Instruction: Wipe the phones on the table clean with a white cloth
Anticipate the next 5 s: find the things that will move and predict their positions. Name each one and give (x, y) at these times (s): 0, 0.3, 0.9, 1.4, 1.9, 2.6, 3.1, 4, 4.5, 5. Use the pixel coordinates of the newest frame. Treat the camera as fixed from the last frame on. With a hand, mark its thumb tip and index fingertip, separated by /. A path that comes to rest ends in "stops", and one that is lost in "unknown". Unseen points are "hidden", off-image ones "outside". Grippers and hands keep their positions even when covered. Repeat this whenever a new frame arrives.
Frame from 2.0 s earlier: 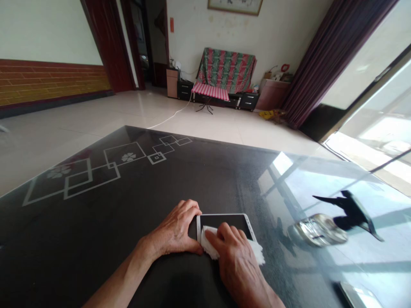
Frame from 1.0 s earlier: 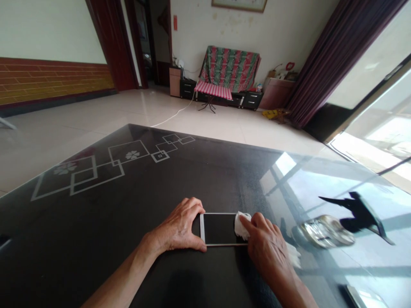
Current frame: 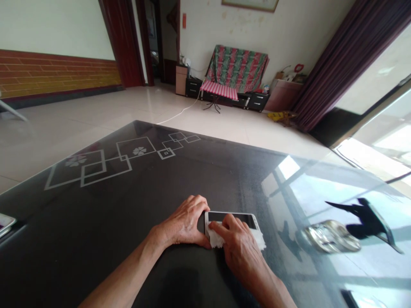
white cloth: (235, 237) (239, 245) (237, 244) (235, 228) (239, 250) (274, 255) (254, 256) (246, 251) (288, 264) (276, 237)
right hand: (225, 235)/(209, 229) (229, 243)/(211, 237) (227, 243)/(210, 240) (224, 225)/(209, 218) (225, 247)/(210, 244) (269, 251)/(245, 238) (243, 252)/(226, 248) (231, 245)/(221, 244) (277, 255)/(256, 246) (267, 230)/(251, 223)

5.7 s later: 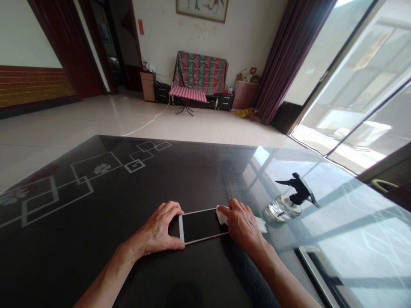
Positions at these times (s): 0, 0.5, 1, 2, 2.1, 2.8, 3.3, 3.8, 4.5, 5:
white cloth: (240, 220) (241, 221) (242, 228) (241, 227) (233, 227) (217, 231) (210, 241) (208, 238) (210, 244) (234, 244)
right hand: (231, 217)/(219, 214) (231, 217)/(220, 214) (232, 224)/(221, 225) (230, 220)/(222, 220) (221, 219)/(214, 221) (205, 224)/(199, 224) (197, 236)/(189, 238) (196, 234)/(186, 232) (198, 239)/(188, 240) (225, 237)/(210, 228)

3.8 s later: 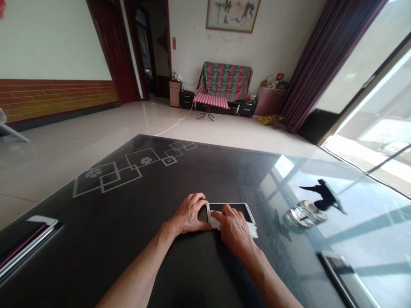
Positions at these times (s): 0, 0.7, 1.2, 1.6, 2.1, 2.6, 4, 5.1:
white cloth: (232, 225) (234, 230) (256, 235) (263, 232) (231, 224) (260, 221) (239, 223) (255, 236)
right hand: (222, 220)/(213, 218) (224, 224)/(215, 224) (247, 227)/(233, 219) (254, 224)/(241, 216) (219, 217)/(215, 215) (249, 211)/(241, 208) (229, 217)/(222, 214) (244, 230)/(233, 221)

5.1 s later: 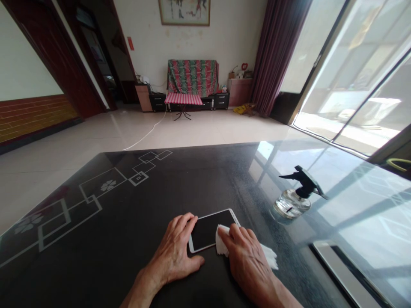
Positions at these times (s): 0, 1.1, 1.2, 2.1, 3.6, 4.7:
pink phone with white front: (213, 230) (213, 231) (212, 230) (208, 215) (206, 209) (208, 211)
white cloth: (244, 248) (245, 229) (236, 222) (233, 202) (229, 203) (241, 203)
left hand: (194, 255)/(196, 217) (198, 249)/(203, 226) (198, 246)/(202, 228) (195, 222)/(189, 222) (186, 212)/(190, 211) (185, 214)/(189, 213)
right hand: (231, 244)/(218, 236) (242, 230)/(226, 218) (244, 228)/(228, 214) (241, 205)/(225, 195) (237, 209)/(224, 195) (248, 208)/(236, 193)

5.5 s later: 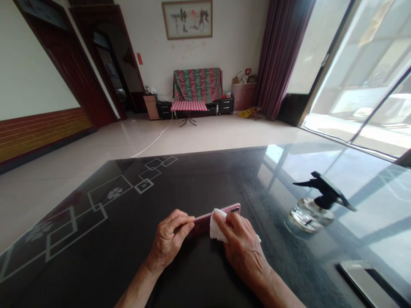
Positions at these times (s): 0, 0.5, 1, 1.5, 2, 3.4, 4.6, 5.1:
white cloth: (226, 228) (221, 237) (220, 229) (217, 226) (213, 228) (218, 225) (247, 218) (221, 225)
right hand: (230, 229)/(217, 212) (217, 235)/(204, 226) (209, 231)/(198, 224) (208, 228)/(196, 221) (202, 231)/(190, 225) (208, 227)/(194, 222) (242, 211)/(232, 199) (212, 222)/(203, 209)

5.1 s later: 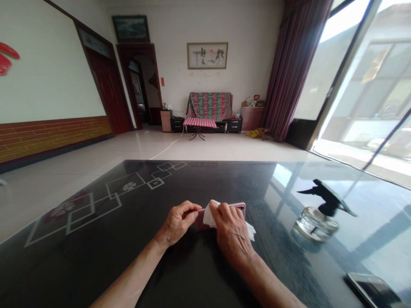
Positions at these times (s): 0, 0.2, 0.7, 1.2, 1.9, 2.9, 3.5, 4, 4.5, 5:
pink phone with white front: (220, 217) (222, 217) (222, 219) (220, 219) (214, 209) (212, 208) (212, 214) (207, 231) stops
white cloth: (226, 221) (222, 221) (236, 218) (247, 217) (232, 207) (227, 207) (231, 214) (230, 256) (235, 224) (232, 220)
left hand: (199, 212)/(202, 212) (202, 219)/(202, 217) (204, 220)/(206, 218) (203, 220)/(205, 214) (198, 212)/(200, 212) (197, 212)/(196, 210) (199, 220)/(196, 219) (192, 244)/(189, 243) (193, 242)/(190, 242) (195, 241)/(191, 242)
right hand: (218, 217)/(210, 204) (213, 220)/(205, 206) (228, 213)/(220, 203) (242, 213)/(231, 201) (234, 208)/(222, 194) (221, 204)/(215, 194) (225, 207)/(217, 197) (218, 250)/(207, 236) (225, 218)/(216, 213) (222, 214)/(214, 209)

